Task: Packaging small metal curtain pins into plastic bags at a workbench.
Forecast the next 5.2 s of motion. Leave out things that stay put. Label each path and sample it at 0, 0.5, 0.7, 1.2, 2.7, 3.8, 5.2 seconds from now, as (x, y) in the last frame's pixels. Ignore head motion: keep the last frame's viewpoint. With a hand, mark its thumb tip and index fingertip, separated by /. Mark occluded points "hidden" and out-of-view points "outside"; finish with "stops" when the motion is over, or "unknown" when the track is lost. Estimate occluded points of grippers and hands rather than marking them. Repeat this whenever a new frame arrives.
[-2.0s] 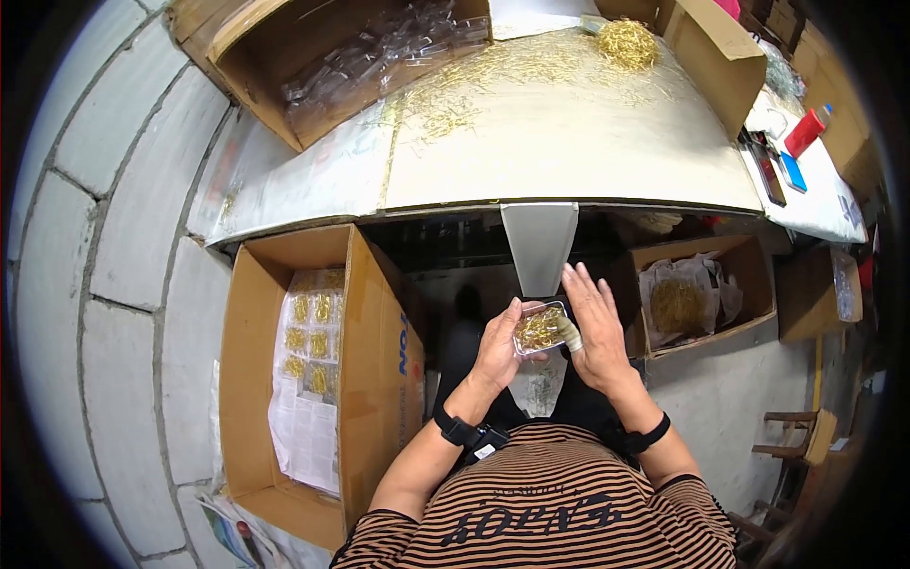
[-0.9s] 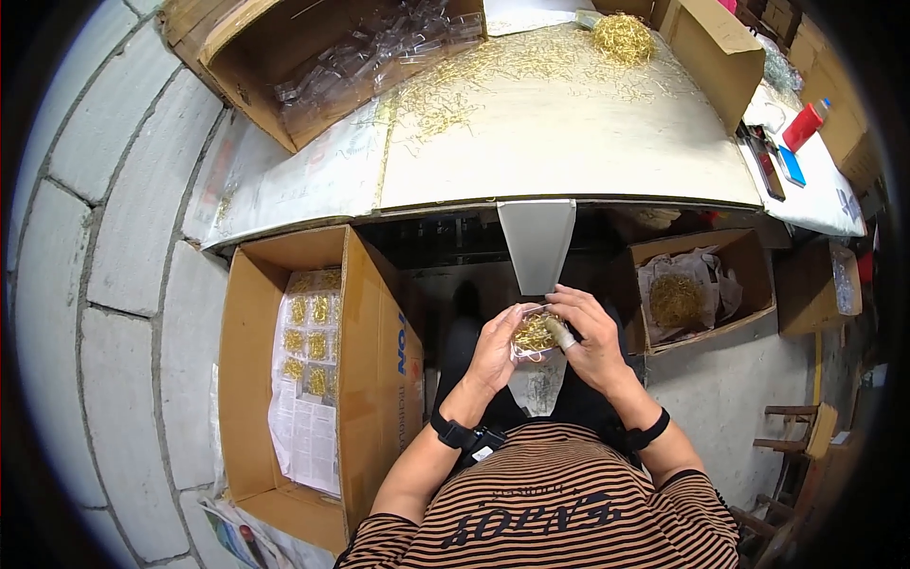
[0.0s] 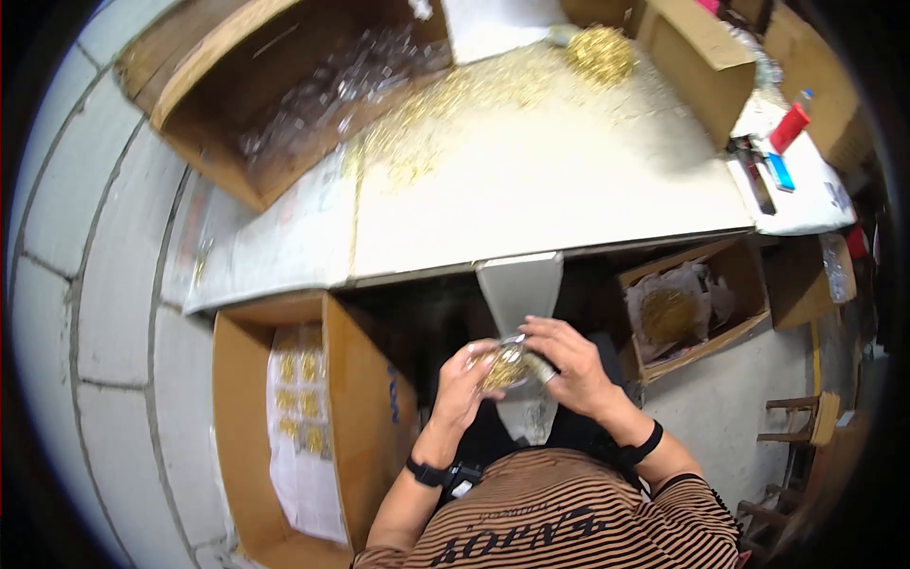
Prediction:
clear plastic pin box: (505, 367) (464, 382) (461, 375) (483, 379) (527, 386) (548, 390) (534, 381)
left hand: (490, 358)/(497, 344) (463, 410)/(454, 365) (459, 397)/(451, 362) (456, 366)/(478, 364) (512, 368)/(524, 365) (529, 375)/(542, 368) (510, 362)/(529, 354)
right hand: (536, 361)/(527, 341) (607, 128)/(611, 109) (558, 173)/(549, 146) (464, 244)/(450, 214) (562, 374)/(557, 355) (566, 360)/(558, 348) (542, 409)/(539, 372)

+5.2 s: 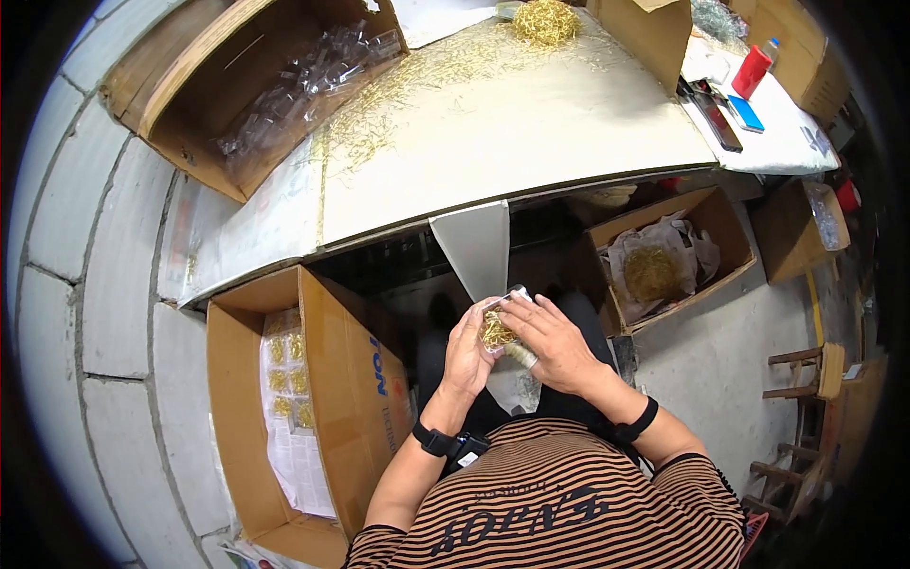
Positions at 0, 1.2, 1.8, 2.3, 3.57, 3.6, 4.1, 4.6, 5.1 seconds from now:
clear plastic pin box: (500, 326) (504, 324) (413, 312) (344, 345) (331, 454) (326, 458) (308, 423) stops
left hand: (475, 308)/(496, 301) (487, 311)/(502, 301) (382, 298)/(405, 288) (318, 337)/(337, 326) (340, 460)/(341, 460) (338, 467)/(338, 466) (262, 416)/(257, 410) (323, 113)/(310, 109) (388, 179)/(384, 169)
right hand: (512, 354)/(503, 314) (521, 347)/(506, 316) (545, 310)/(534, 289) (365, 331)/(370, 333) (434, 303)/(431, 301) (428, 309)/(424, 307) (479, 89)/(475, 84) (496, 128)/(484, 103) (464, 161)/(466, 131)

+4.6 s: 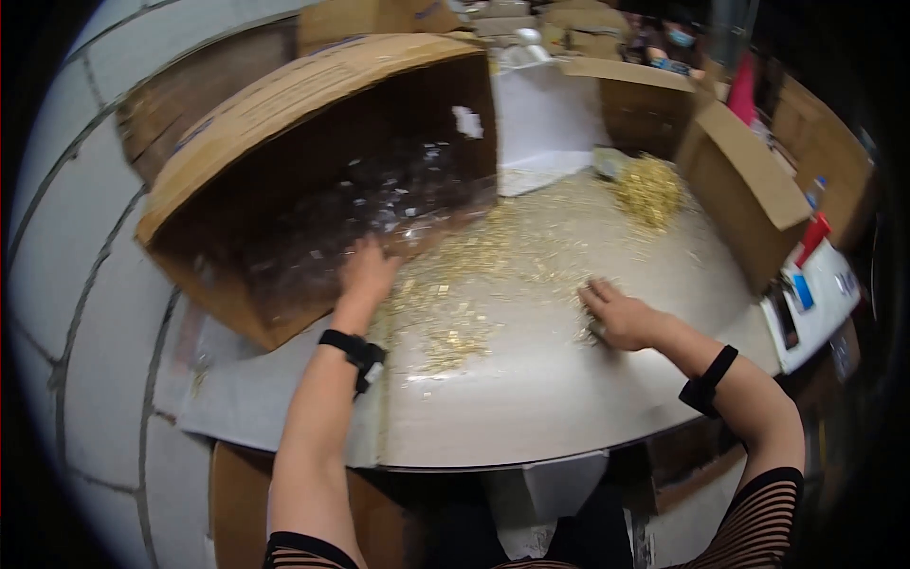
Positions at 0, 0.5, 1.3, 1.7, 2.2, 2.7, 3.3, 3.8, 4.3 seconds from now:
clear plastic pin box: hidden (454, 383) (479, 467) (490, 501) (529, 520) (552, 516) stops
left hand: (391, 256)/(374, 242) (479, 393)/(475, 379) (450, 352)/(441, 336) (477, 498)/(479, 478) (514, 500)/(533, 498) (532, 487)/(558, 487) stops
right hand: (592, 326)/(582, 290) (562, 374)/(565, 332) (535, 365)/(545, 320) (563, 349)/(587, 305) (582, 360)/(587, 322) (601, 480)/(592, 454) (622, 510)/(604, 501) (620, 492)/(609, 481) (586, 453)/(585, 424)

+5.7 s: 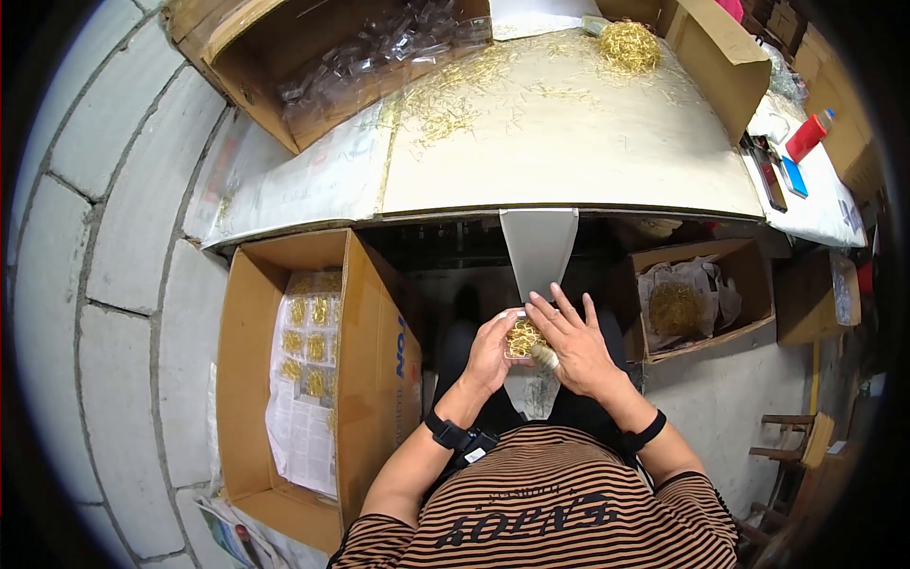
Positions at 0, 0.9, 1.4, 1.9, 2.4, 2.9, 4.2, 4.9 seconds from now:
clear plastic pin box: (525, 337) (536, 329) (535, 330) (534, 322) (526, 321) (524, 318) (508, 322) (518, 321)
left hand: (515, 318)/(528, 311) (514, 311)/(532, 309) (513, 311)/(531, 309) (513, 305)/(528, 302) (509, 300)/(523, 294) (511, 304)/(521, 296) (476, 296)/(526, 292) (500, 309)/(509, 301)
right hand: (544, 351)/(532, 307) (561, 316)/(558, 322) (555, 321)/(557, 324) (559, 316)/(559, 310) (529, 353)/(526, 307) (537, 348)/(528, 313) (490, 309)/(489, 254) (545, 302)/(538, 305)

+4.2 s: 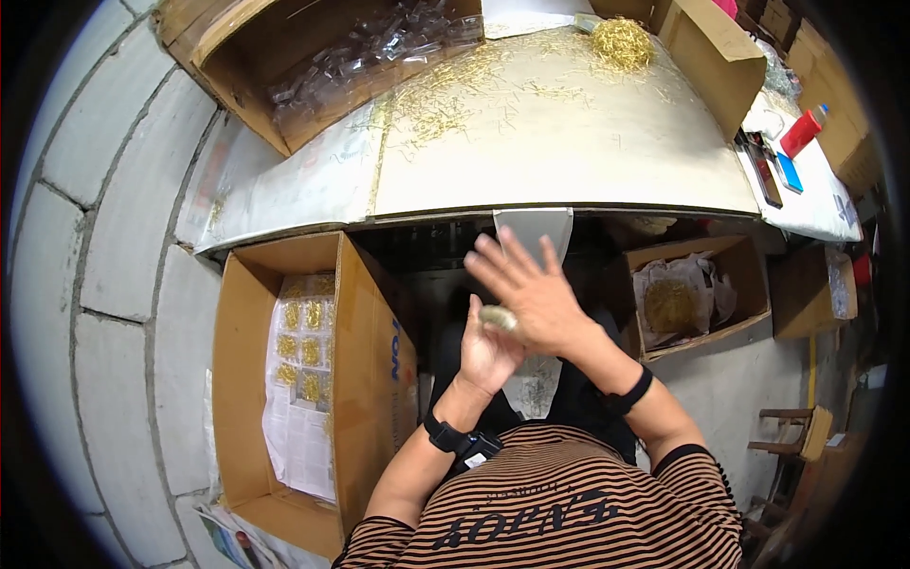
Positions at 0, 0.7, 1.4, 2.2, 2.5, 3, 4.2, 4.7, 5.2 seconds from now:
clear plastic pin box: (500, 324) (510, 323) (358, 310) (308, 432) (308, 422) stops
clear plastic pin box: hidden hidden hidden hidden hidden hidden (496, 336) (531, 313) (528, 333)
left hand: (468, 298)/(518, 293) (492, 311)/(501, 303) (342, 287)/(359, 275) (309, 437)/(308, 433) (286, 405)/(276, 400) (346, 118)/(319, 111) (477, 319)/(488, 319) (504, 290)/(532, 296) (503, 307)/(526, 312)
right hand: (482, 311)/(480, 256) (537, 303)/(530, 306) (549, 256)/(532, 247) (494, 300)/(486, 293) (522, 212)/(515, 199) (471, 146)/(454, 128) (503, 189)/(502, 161) (585, 279)/(571, 254) (540, 346)/(518, 317)

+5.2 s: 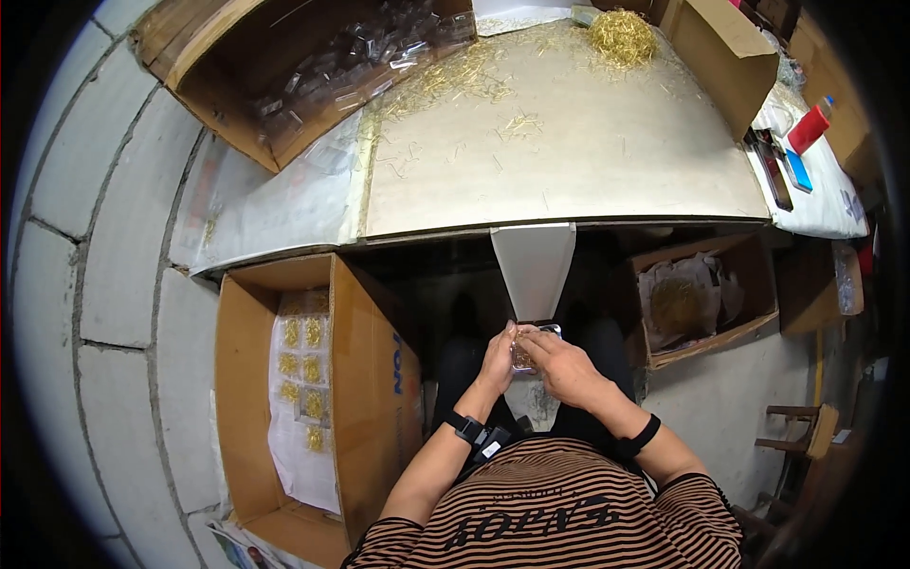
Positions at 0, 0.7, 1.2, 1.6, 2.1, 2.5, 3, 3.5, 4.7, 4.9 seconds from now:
clear plastic pin box: (533, 349) (510, 356) (529, 373) (530, 367) (517, 357) (512, 353) (501, 356) (513, 361) (505, 350) (514, 339)
left hand: (508, 321)/(532, 325) (491, 337)/(511, 331) (535, 356)/(540, 349) (531, 359)/(534, 342) (507, 345)/(519, 330) (479, 324)/(509, 325) (487, 337)/(502, 327) (516, 356)/(515, 337) (485, 334)/(497, 333) (498, 321)/(507, 318)
right hand: (545, 363)/(523, 335) (542, 379)/(515, 353) (509, 352)/(504, 339) (538, 344)/(536, 340) (537, 341)/(533, 331) (539, 341)/(531, 325) (531, 362)/(515, 348) (505, 334)/(502, 327) (517, 165)/(502, 141) (553, 172)/(536, 147)

